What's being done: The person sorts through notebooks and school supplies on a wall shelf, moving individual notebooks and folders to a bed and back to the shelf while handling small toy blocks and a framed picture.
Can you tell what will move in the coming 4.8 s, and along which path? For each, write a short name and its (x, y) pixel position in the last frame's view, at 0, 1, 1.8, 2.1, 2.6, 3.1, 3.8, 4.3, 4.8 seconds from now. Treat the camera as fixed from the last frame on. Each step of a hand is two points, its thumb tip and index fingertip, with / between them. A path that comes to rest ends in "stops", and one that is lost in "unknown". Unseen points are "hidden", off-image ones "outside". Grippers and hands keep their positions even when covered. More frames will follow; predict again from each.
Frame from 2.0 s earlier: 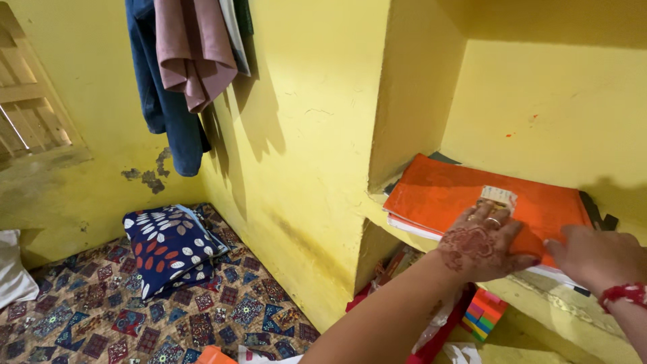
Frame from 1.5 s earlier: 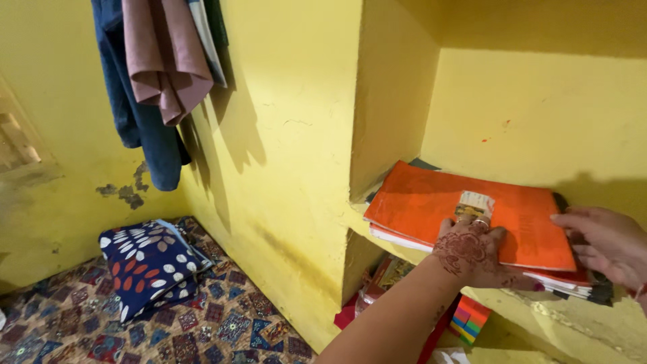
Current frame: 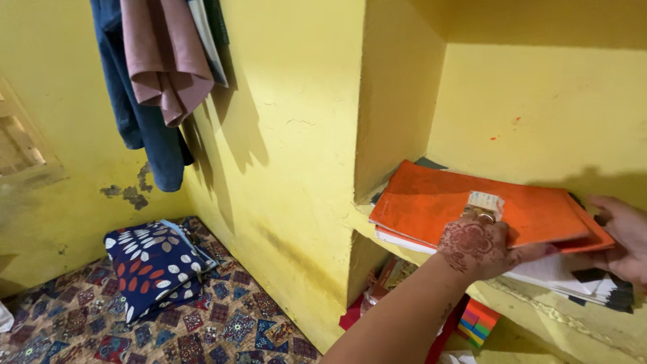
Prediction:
left hand: (552, 258)/(509, 241) (538, 251)/(508, 240) (540, 238)/(500, 247) (538, 241)/(507, 238) (550, 261)/(504, 248) (551, 264)/(506, 240) (548, 259)/(504, 250) (542, 263)/(508, 245) (532, 258)/(512, 237)
right hand: (594, 200)/(572, 217) (597, 220)/(595, 229) (603, 237)/(594, 243) (619, 216)/(609, 231) (607, 216)/(597, 233) (616, 212)/(603, 233) (631, 205)/(610, 222) (621, 199)/(578, 219) (598, 204)/(563, 203)

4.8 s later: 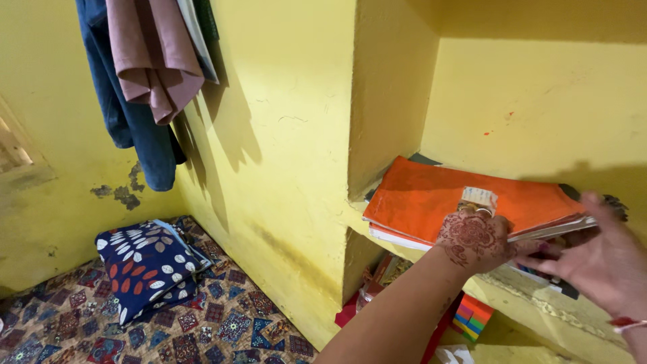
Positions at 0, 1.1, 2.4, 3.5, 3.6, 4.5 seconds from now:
stack of orange-covered notebooks: (477, 204) (492, 201) outside outside outside outside
left hand: (523, 251)/(504, 231) (450, 243)/(456, 218) outside outside outside outside
right hand: (586, 195)/(552, 195) (571, 218)/(555, 209) (216, 311)/(214, 283) outside outside outside

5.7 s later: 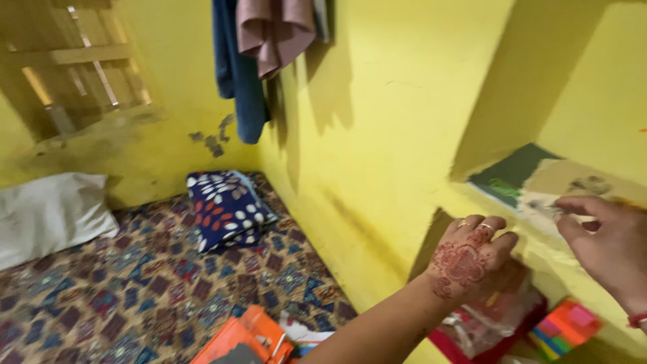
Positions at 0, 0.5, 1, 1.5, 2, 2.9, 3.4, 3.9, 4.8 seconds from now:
illustrated sketchbooks with green spine: (576, 192) (576, 192) (576, 192) (576, 192) (636, 209) (628, 222) (635, 226) (635, 226) (633, 220)
left hand: (511, 274)/(513, 239) (559, 262)/(556, 229) (599, 275)/(582, 216) (603, 276)/(581, 198) (601, 273)/(578, 183) (603, 274)/(580, 195) (625, 262)/(592, 213) (633, 275)/(600, 219) outside
right hand: (559, 218)/(563, 203) (592, 258)/(606, 239) (601, 263)/(600, 252) (633, 282)/(602, 248) (628, 249)/(605, 239) (615, 271)/(595, 252) outside outside outside

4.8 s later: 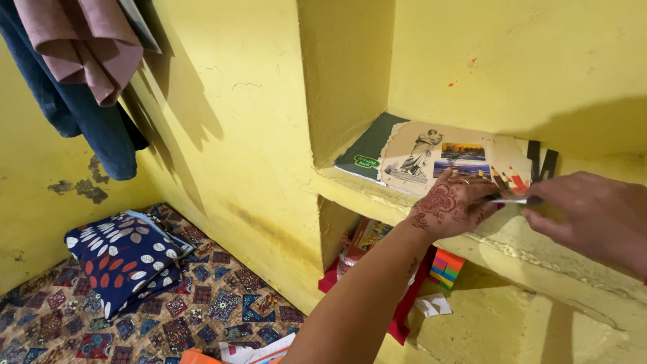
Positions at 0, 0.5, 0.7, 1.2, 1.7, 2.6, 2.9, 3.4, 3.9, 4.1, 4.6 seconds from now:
illustrated sketchbooks with green spine: (450, 160) (453, 159) (452, 161) (461, 158) (463, 159) (409, 202) (342, 233) (200, 326) outside outside outside
left hand: (500, 207)/(502, 188) (492, 194)/(502, 176) (501, 206)/(496, 175) (509, 223)/(482, 153) (395, 188)/(403, 165) (351, 281)/(350, 247) (308, 330)/(307, 292) outside outside outside outside
right hand: (527, 212)/(532, 195) (535, 158)/(524, 176) (524, 162)/(513, 178) (520, 189)/(521, 190) (539, 204)/(524, 203) (468, 273)/(459, 263) (423, 258)/(419, 250) (260, 338)/(259, 324) outside outside outside

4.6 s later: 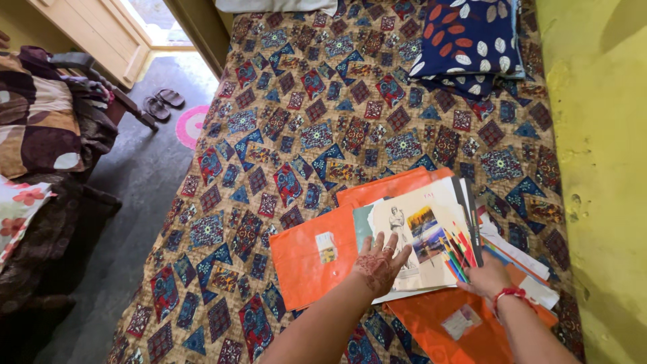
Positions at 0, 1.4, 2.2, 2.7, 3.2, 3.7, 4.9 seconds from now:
illustrated sketchbooks with green spine: (417, 238) (432, 256) stops
left hand: (390, 272)/(409, 245) outside outside outside outside outside outside
right hand: (465, 268)/(464, 255) outside unknown

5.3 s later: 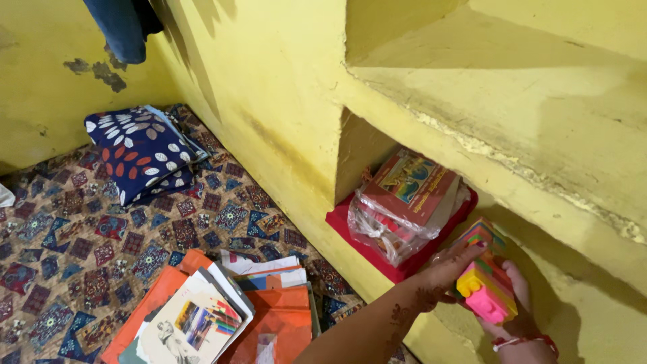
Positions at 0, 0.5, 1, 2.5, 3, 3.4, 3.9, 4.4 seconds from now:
large multicolored toy block stack: (483, 275) (459, 312) outside (306, 326) (335, 336) (316, 323) (316, 323) hidden
left hand: (482, 248)/(476, 241) (457, 288)/(463, 277) (371, 336)/(378, 317) (353, 342)/(332, 320) outside/(356, 347) (361, 337)/(349, 309) (371, 278)/(367, 259) (399, 235)/(366, 198)
right hand: (502, 260)/(481, 253) (484, 297)/(464, 285) (407, 332)/(393, 325) (343, 322)/(344, 309) (366, 339)/(374, 321) (367, 315)/(372, 302) (406, 259)/(405, 255) (420, 217)/(424, 222)

